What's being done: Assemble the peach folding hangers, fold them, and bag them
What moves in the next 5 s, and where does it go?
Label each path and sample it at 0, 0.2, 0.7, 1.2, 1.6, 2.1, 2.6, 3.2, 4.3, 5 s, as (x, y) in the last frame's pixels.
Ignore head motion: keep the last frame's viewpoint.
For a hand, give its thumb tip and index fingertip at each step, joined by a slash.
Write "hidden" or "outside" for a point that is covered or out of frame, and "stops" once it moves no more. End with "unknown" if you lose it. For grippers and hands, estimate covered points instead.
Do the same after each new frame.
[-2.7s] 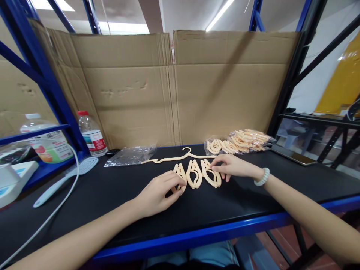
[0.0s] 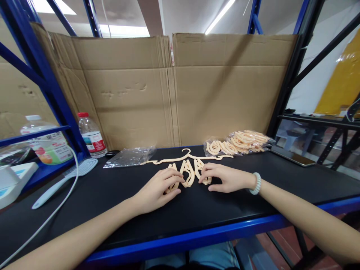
peach folding hanger: (188, 156) (188, 156) (188, 156) (187, 156) (188, 156) (188, 156) (188, 156) (192, 150) (197, 141) (180, 153)
left hand: (179, 189)/(186, 183) (171, 173)/(175, 172) (165, 166)/(166, 167) (159, 168)/(161, 169) (158, 167)/(160, 167) (158, 168)/(160, 167) (161, 167)/(162, 166) (162, 167)/(162, 166) (161, 164)/(159, 159) (168, 172)/(173, 166)
right hand: (210, 190)/(200, 185) (209, 187)/(200, 181) (218, 150)/(214, 152) (219, 154)/(214, 155) (219, 155)/(214, 156) (216, 158)/(210, 158) (211, 159)/(209, 159) (212, 155)/(214, 156) (223, 149)/(220, 150) (212, 158)/(207, 158)

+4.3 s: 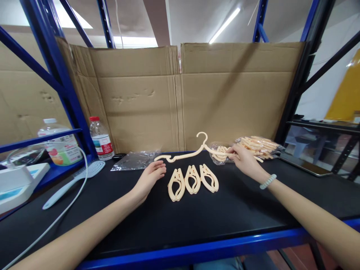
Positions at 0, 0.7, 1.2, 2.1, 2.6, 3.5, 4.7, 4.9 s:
peach folding hanger: (203, 146) (187, 158) (189, 160) (192, 161) (193, 179) (190, 184) (200, 175) (222, 166)
left hand: (167, 168)/(165, 163) (175, 177)/(180, 171) (174, 177)/(179, 172) (176, 175)/(174, 167) (176, 174)/(172, 164) (184, 179)/(182, 166) (184, 181)/(184, 168) (183, 185)/(186, 173)
right hand: (231, 155)/(227, 156) (219, 164)/(214, 164) (228, 160)/(217, 158) (221, 164)/(217, 159) (218, 165)/(216, 158) (207, 188)/(197, 182) (213, 175)/(205, 178) (221, 161)/(224, 169)

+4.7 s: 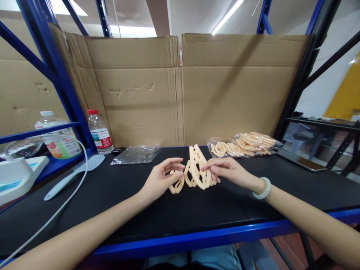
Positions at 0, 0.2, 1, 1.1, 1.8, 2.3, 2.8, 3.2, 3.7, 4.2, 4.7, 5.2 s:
peach folding hanger: (177, 181) (177, 181) (174, 174) (174, 172) (167, 157) stops
peach folding hanger: (190, 175) (190, 175) (190, 171) (189, 169) (179, 154) stops
peach folding hanger: (211, 177) (211, 177) (205, 170) (204, 170) (191, 155) stops
peach folding hanger: (199, 168) (220, 160) (217, 165) (214, 165) (208, 158) (204, 154) (206, 154) (205, 154) (204, 155) (204, 156) (206, 152) (230, 157)
clear plastic bag: (136, 155) (136, 155) (136, 155) (136, 155) (128, 154) (145, 147) (202, 178) (198, 183) (198, 188) (197, 191) (196, 190) (199, 187)
left hand: (183, 174)/(183, 162) (182, 178)/(185, 166) (192, 209)/(197, 181) (191, 205)/(195, 177) (162, 154)/(157, 147) (157, 152)/(161, 153) (182, 194)/(183, 200) (186, 175)/(193, 175) (193, 205)/(202, 180) (189, 204)/(201, 190) (188, 202)/(198, 191) (189, 199)/(190, 200)
right hand: (212, 169)/(203, 171) (220, 155)/(222, 163) (206, 186)/(202, 167) (201, 186)/(196, 168) (191, 164)/(189, 160) (202, 153)/(199, 153) (206, 152)/(203, 153) (194, 195)/(182, 173) (204, 152)/(196, 150) (208, 155)/(199, 154) (215, 150)/(210, 150) (245, 162)/(239, 157)

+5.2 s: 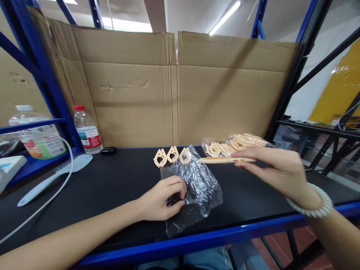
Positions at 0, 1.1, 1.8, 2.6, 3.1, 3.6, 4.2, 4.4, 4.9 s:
peach folding hanger: (225, 160) (200, 184) (202, 174) (206, 180) (209, 170) (207, 175) (205, 172) stops
clear plastic bag: (192, 191) (189, 186) (191, 183) (193, 185) (197, 185) (199, 186) (195, 186) stops
left hand: (182, 203)/(183, 203) (185, 194)/(186, 196) (188, 194)/(203, 193) (208, 222)/(210, 190) (208, 223)/(211, 195) (207, 222)/(210, 195) (211, 226)/(212, 190) (211, 225)/(212, 192) (212, 224)/(211, 193)
right hand: (239, 165)/(234, 159) (207, 202)/(201, 193) (209, 171)/(208, 173) (218, 179)/(212, 180) (213, 156)/(210, 157) (210, 159)/(209, 162) (204, 187)/(204, 187) (203, 186)/(204, 186) (204, 183)/(202, 181)

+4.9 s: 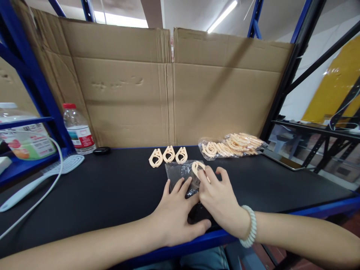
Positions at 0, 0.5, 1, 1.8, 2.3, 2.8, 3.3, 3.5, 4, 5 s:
peach folding hanger: (169, 154) (169, 154) (169, 154) (169, 154) (169, 154) (169, 154) (169, 154) (169, 154) (168, 156) (182, 152)
peach folding hanger: (181, 155) (181, 155) (185, 157) (201, 171) (191, 209) (173, 187) (168, 181) stops
peach folding hanger: (199, 170) (193, 177) stops
clear plastic bag: (190, 187) (195, 191) (194, 189) (191, 197) (189, 195) (187, 192) (187, 191) (186, 193) (187, 194) (189, 195)
left hand: (207, 225)/(206, 193) (207, 224)/(205, 191) (180, 206)/(188, 210) (175, 224)/(182, 207) (174, 225)/(181, 200) (174, 225)/(181, 200) (174, 224)/(180, 200) (174, 224)/(180, 205) (175, 226)/(181, 210) (175, 225)/(181, 208)
right hand: (200, 183)/(197, 181) (197, 152)/(189, 150) (191, 153)/(186, 152) (223, 170)/(219, 168) (212, 239)/(202, 240) (187, 211)/(178, 199) (183, 220)/(173, 214) (194, 218)/(182, 222) (178, 154)/(163, 151) (192, 150)/(189, 152)

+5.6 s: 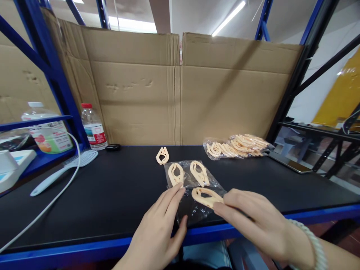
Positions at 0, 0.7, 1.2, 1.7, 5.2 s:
peach folding hanger: (163, 156) (163, 156) (163, 156) (164, 158) (174, 176)
peach folding hanger: (207, 198) (196, 173) (192, 174) stops
right hand: (231, 217)/(217, 213) (202, 185)/(201, 186) (196, 178)/(197, 182) (171, 154)/(162, 154) outside

